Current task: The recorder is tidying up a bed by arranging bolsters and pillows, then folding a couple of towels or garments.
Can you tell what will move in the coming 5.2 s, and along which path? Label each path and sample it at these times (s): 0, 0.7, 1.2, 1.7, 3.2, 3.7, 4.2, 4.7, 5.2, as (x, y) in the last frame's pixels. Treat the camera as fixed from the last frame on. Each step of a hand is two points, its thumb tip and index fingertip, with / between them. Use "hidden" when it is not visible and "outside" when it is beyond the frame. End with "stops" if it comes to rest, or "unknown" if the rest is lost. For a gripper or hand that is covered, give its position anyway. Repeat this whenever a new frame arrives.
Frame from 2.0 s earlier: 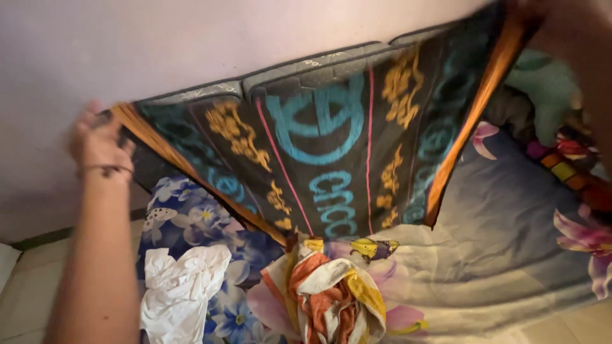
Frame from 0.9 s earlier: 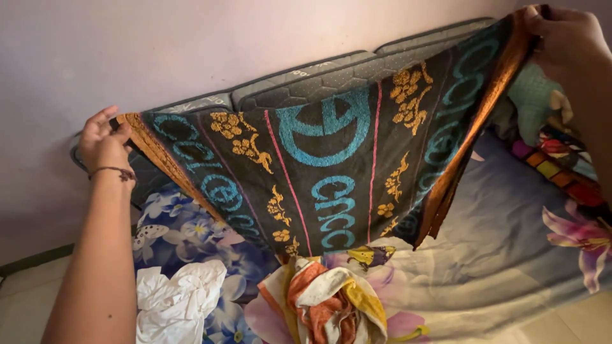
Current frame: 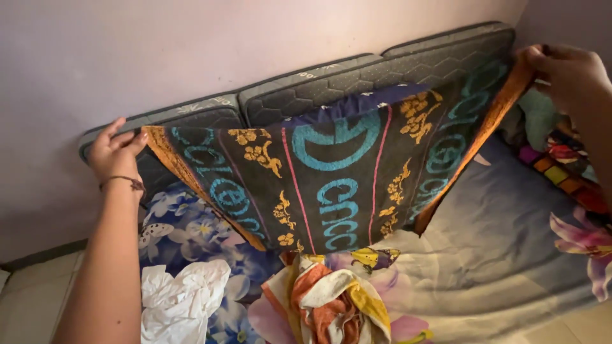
dark towel with teal lettering and orange borders: (335, 177) (356, 215) (346, 221) (360, 194) (354, 192) (352, 174) (342, 155) (348, 243) (365, 202)
left hand: (143, 138)/(125, 121) (275, 123)/(273, 113) (341, 122)/(336, 106) (356, 183)/(344, 164) (294, 195)/(280, 180) (285, 147)/(276, 135) (279, 160)/(263, 143) (283, 209)/(286, 206) (309, 172)/(308, 175)
right hand: (528, 53)/(524, 55) (455, 139)/(445, 129) (356, 138)/(350, 129) (367, 103)/(366, 103) (417, 94)/(421, 97) (441, 85)/(442, 83) (407, 166)/(407, 167) (398, 203)/(393, 200) (436, 171)/(433, 168)

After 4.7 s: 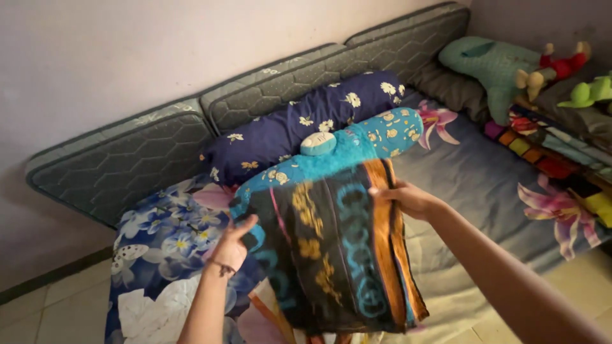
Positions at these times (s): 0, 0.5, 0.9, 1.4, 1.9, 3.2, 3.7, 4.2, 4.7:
dark towel with teal lettering and orange borders: (327, 248) (340, 204) (386, 181) (391, 273) (404, 258) stops
orange, yellow and white striped towel: (273, 315) (273, 315) (273, 315) (273, 315) (273, 315) (313, 284) (308, 208) (365, 223) (320, 240)
left hand: (256, 219)/(259, 214) (278, 176)/(278, 178) (318, 193)/(315, 192) (333, 323)/(329, 323) (328, 233)/(328, 229) (265, 255)/(262, 243) (283, 213)/(301, 209) (281, 200)/(286, 184) (200, 192)/(218, 184)
right hand: (374, 195)/(368, 192) (408, 159)/(404, 155) (452, 176)/(445, 174) outside/(461, 343) (442, 246)/(450, 238) (331, 234)/(334, 227) (348, 138)/(327, 149) (385, 191)/(366, 187) (402, 195)/(384, 194)

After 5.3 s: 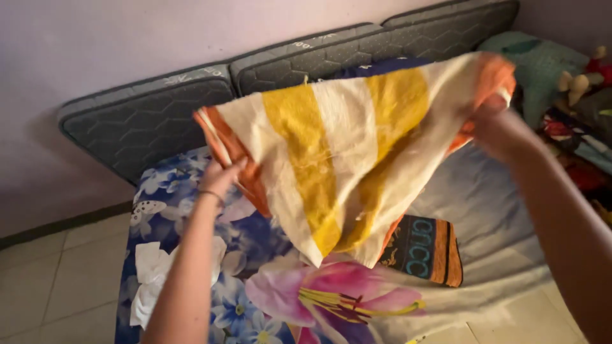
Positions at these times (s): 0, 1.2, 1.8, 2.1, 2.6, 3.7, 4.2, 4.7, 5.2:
orange, yellow and white striped towel: (349, 153) (338, 192) (333, 169) (334, 176) (338, 179) (343, 250) (345, 237) (350, 214) (347, 229)
left hand: (230, 162)/(226, 155) (172, 138)/(174, 154) (170, 121)/(169, 125) (176, 129)/(171, 130) (173, 126)/(167, 131) (221, 215)/(221, 219) (230, 217)/(229, 215) (225, 211)/(224, 200) (220, 206)/(223, 204)
right hand: (462, 116)/(455, 111) (488, 82)/(485, 85) (513, 65)/(505, 68) (516, 67)/(511, 73) (530, 78)/(526, 80) (467, 189)/(457, 190) (472, 187)/(467, 191) (480, 186)/(480, 181) (477, 176)/(469, 176)

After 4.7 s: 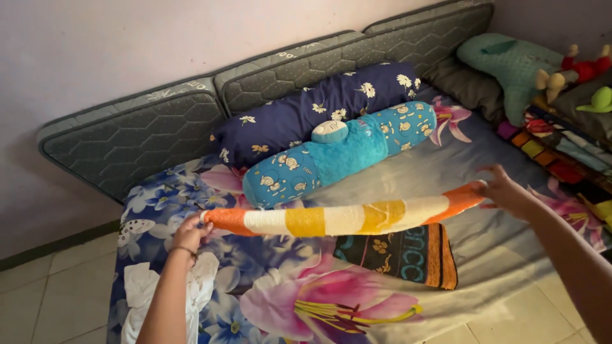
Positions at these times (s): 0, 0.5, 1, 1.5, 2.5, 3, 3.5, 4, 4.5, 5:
orange, yellow and white striped towel: (344, 220) (342, 236) (339, 247) (341, 263) (298, 286) (317, 247) (389, 200) (395, 234) stops
left hand: (213, 225)/(211, 213) (208, 220)/(210, 218) (234, 283)/(231, 291) (262, 322)/(257, 324) (275, 317)/(275, 315) (315, 243)/(311, 241) (345, 189)/(345, 169) (342, 258)/(336, 250) (324, 273)/(322, 272) (236, 330)/(238, 333)
right hand: (474, 185)/(474, 180) (470, 175)/(462, 175) (460, 241)/(455, 237) (432, 264)/(432, 252) (290, 333)/(282, 325) (365, 278)/(352, 293) (440, 217)/(433, 210) (445, 285)/(444, 286) (404, 262)/(398, 276) (314, 276)/(314, 280)

